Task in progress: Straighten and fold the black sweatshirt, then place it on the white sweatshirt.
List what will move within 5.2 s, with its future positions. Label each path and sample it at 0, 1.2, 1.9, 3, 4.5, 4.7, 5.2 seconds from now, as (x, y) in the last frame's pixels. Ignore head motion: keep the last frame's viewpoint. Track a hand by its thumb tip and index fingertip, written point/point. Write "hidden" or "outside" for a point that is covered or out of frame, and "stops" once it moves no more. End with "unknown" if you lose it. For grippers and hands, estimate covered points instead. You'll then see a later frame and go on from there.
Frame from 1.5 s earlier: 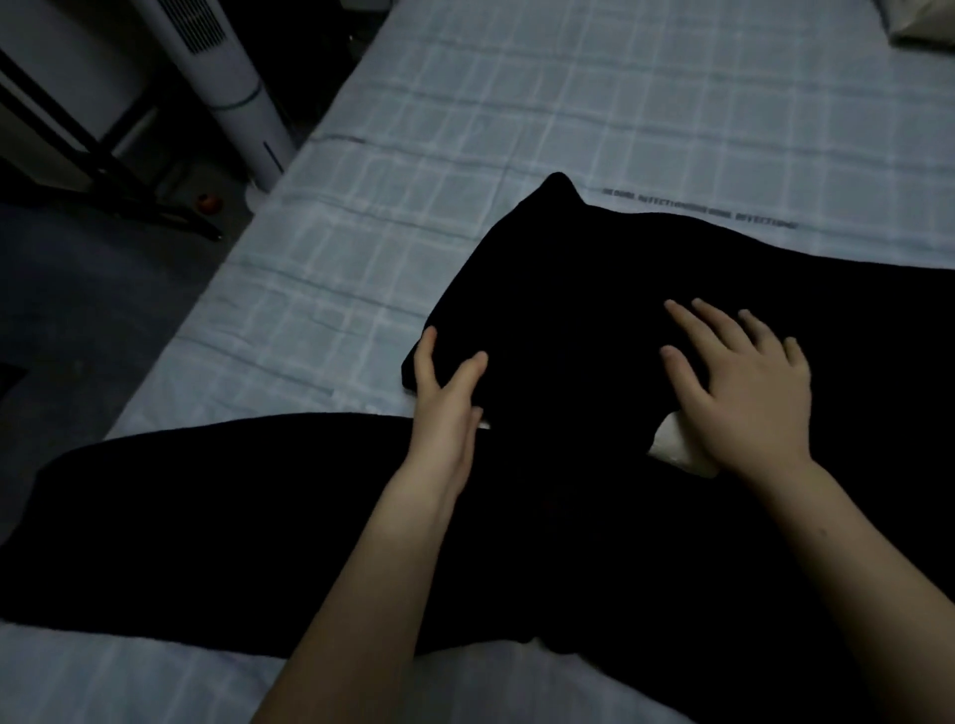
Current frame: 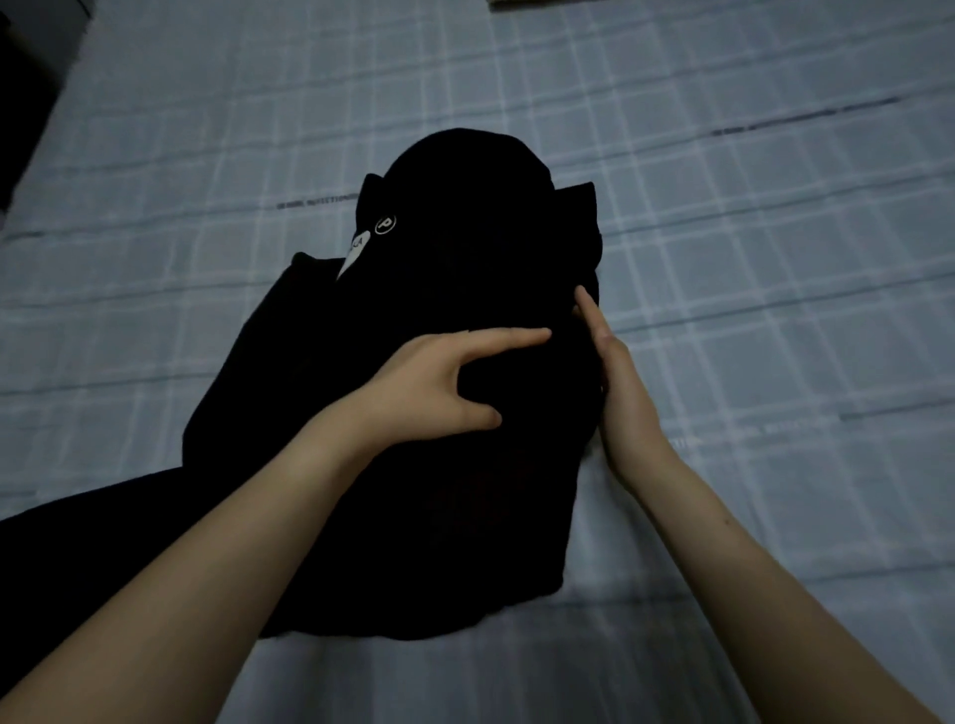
black sweatshirt: (463, 328) (480, 330) (481, 326) (496, 324) (581, 515) hidden hidden
left hand: (499, 418)/(545, 326) (562, 428)/(593, 334) (465, 268)/(478, 229) (488, 329)/(480, 281) (366, 654)/(181, 163) unknown
right hand: (589, 330)/(571, 294) (566, 351)/(582, 282) (579, 378)/(582, 360) (564, 180)/(571, 164) outside/(853, 343) unknown

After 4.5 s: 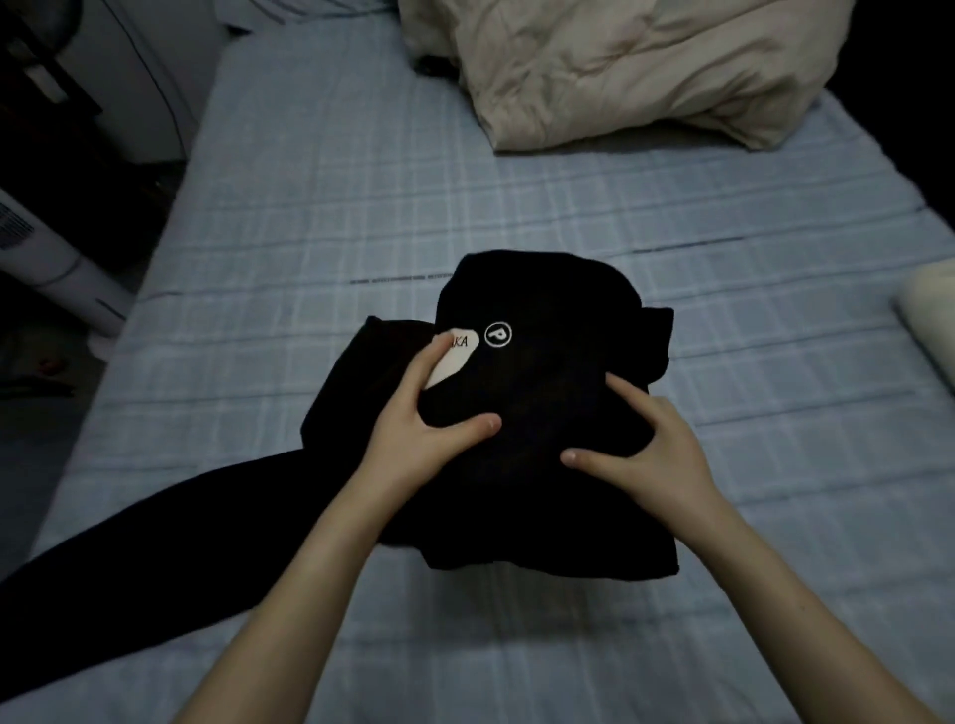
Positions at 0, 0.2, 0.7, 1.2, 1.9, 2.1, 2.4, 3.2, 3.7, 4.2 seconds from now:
black sweatshirt: (537, 415) (588, 492) outside outside outside outside outside outside stops
left hand: (497, 424)/(461, 335) (532, 503)/(487, 376) outside/(720, 537) outside outside outside outside outside outside outside
right hand: (559, 460)/(595, 373) (627, 559)/(686, 430) outside unknown

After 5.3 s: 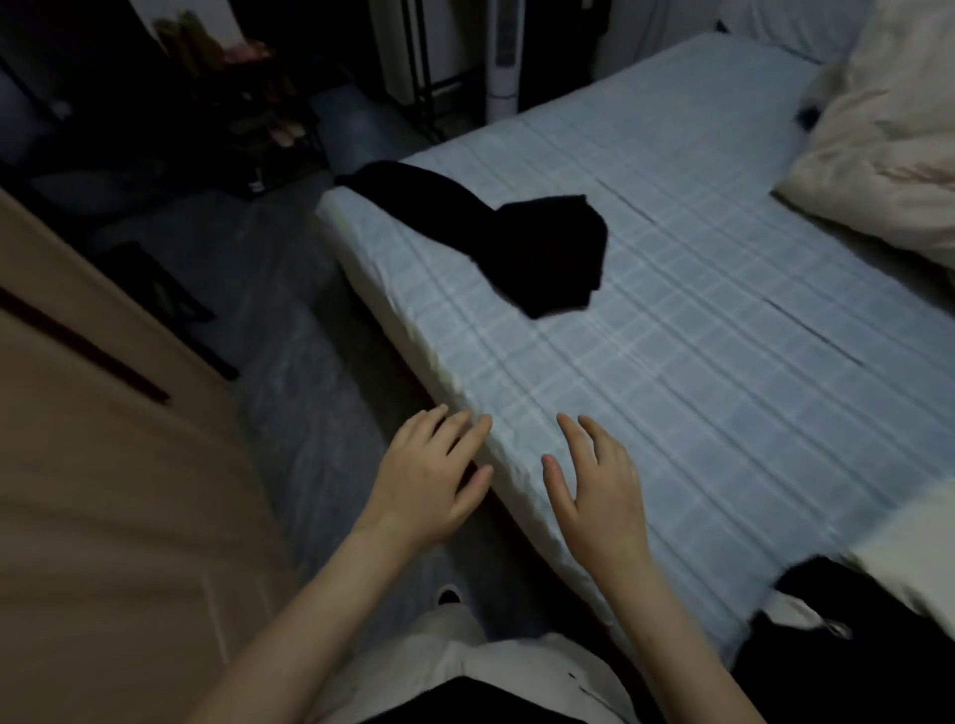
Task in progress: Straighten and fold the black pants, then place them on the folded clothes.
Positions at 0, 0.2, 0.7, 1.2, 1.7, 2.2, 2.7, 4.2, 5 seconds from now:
black pants: (507, 243) (507, 243) (507, 243) (507, 243) (507, 243) (507, 243) (507, 243) (487, 220) (484, 231)
left hand: (485, 465)/(480, 424) (400, 371)/(401, 335) (387, 223)/(390, 209) (453, 175)/(466, 176) (513, 194)/(531, 189) (530, 255)/(545, 247) (572, 269)/(595, 265) (549, 157)/(552, 156) (520, 141)/(521, 140)
right hand: (550, 455)/(563, 421) (469, 367)/(484, 340) (447, 224)/(462, 216) (506, 185)/(527, 187) (535, 220)/(554, 225) (559, 263)/(576, 263) (569, 281)/(587, 286) (536, 188)/(538, 178) (506, 231)/(510, 193)

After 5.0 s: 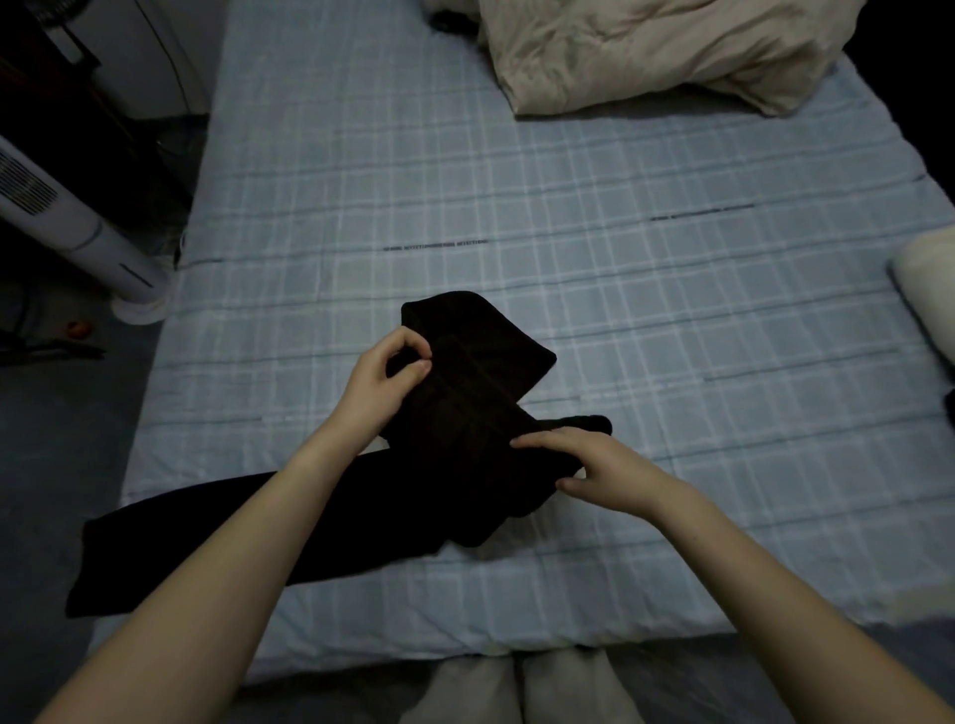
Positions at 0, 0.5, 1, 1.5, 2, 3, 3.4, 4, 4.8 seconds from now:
black pants: (433, 463) (434, 462) (438, 420) (520, 389) (487, 411) (502, 407) (515, 320) (510, 349) (510, 349)
left hand: (427, 364)/(431, 363) (401, 354)/(415, 350) (314, 202)/(327, 184) (295, 100)/(287, 4) (215, 223)/(195, 144) (383, 314)/(372, 272) (434, 219)/(433, 185) (504, 305)/(503, 285) (540, 484)/(515, 442)
right hand: (558, 480)/(510, 439) (565, 502)/(505, 458) (596, 359)/(530, 327) (792, 275)/(637, 216) (740, 282)/(694, 206) (628, 293)/(602, 255) (593, 205)/(583, 175) (543, 308)/(543, 284) (555, 445)/(576, 408)

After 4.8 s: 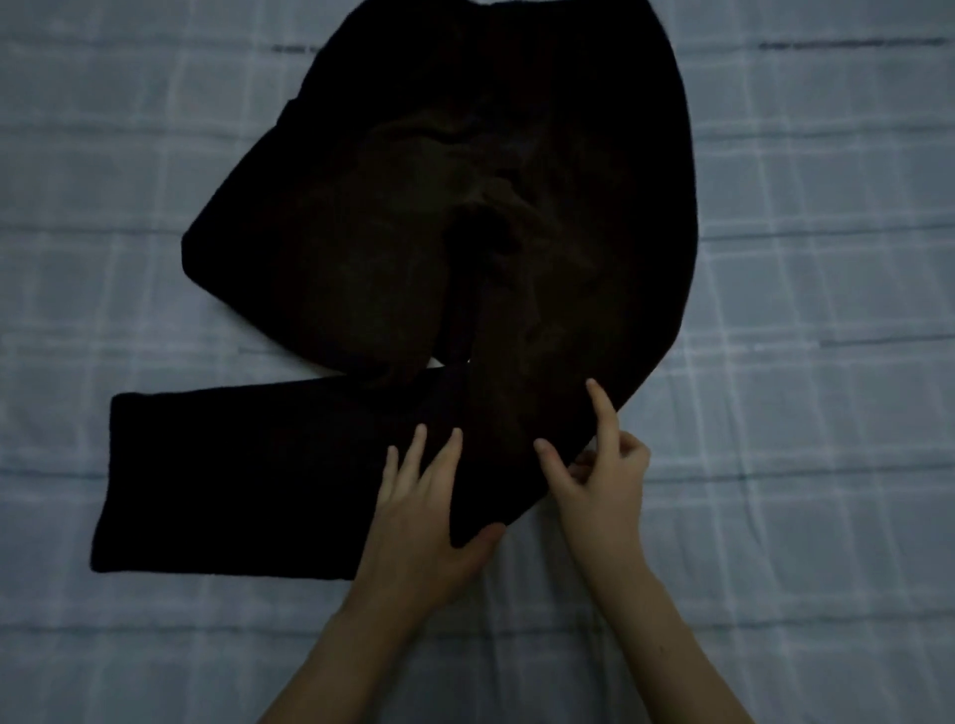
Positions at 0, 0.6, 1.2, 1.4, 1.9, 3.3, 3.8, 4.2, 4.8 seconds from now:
black pants: (485, 261) (496, 267) (502, 289) (520, 283) (537, 327) (548, 271) (548, 271) (529, 258) (535, 280)
left hand: (505, 520)/(469, 429) (483, 535)/(471, 460) (546, 627)/(535, 498) (545, 619)/(533, 497) outside/(576, 632) (639, 606)/(634, 553) (283, 432)/(295, 392) (256, 301)/(223, 205) (252, 408)/(223, 279)
right hand: (543, 442)/(593, 378) (541, 477)/(551, 423) (635, 516)/(630, 448) (664, 542)/(674, 466) (748, 709)/(752, 613) (682, 593)/(688, 536) (378, 435)/(395, 407) (337, 389)/(364, 318) (312, 409)/(407, 302)

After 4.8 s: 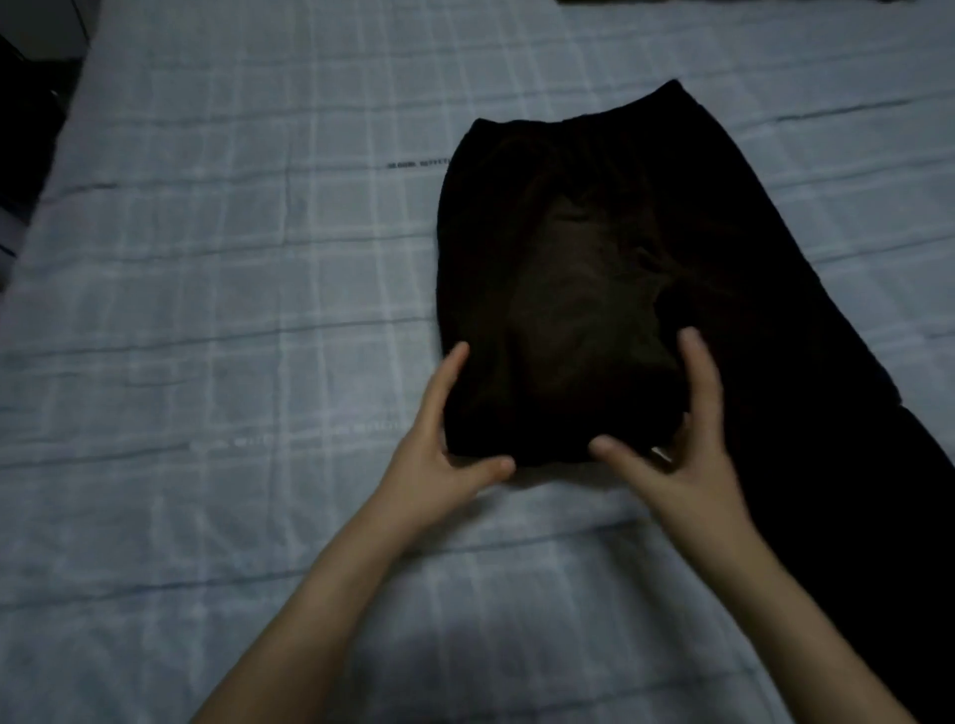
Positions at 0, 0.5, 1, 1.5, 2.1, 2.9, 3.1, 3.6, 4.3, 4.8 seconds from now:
black pants: (657, 321) (663, 338) (680, 352) (688, 366) (710, 428) (678, 425) (711, 465) (670, 454) (670, 413) (670, 413)
left hand: (512, 459)/(471, 344) (512, 480)/(437, 382) (541, 506)/(504, 416) (551, 510)/(521, 421) outside/(581, 580) outside outside outside (567, 637)/(536, 572) (549, 499)/(536, 443)
right hand: (597, 444)/(681, 332) (603, 492)/(662, 392) (662, 511)/(617, 446) (607, 575)/(724, 460) (738, 705)/(742, 555) outside outside outside (661, 640)/(659, 568) (619, 495)/(627, 441)

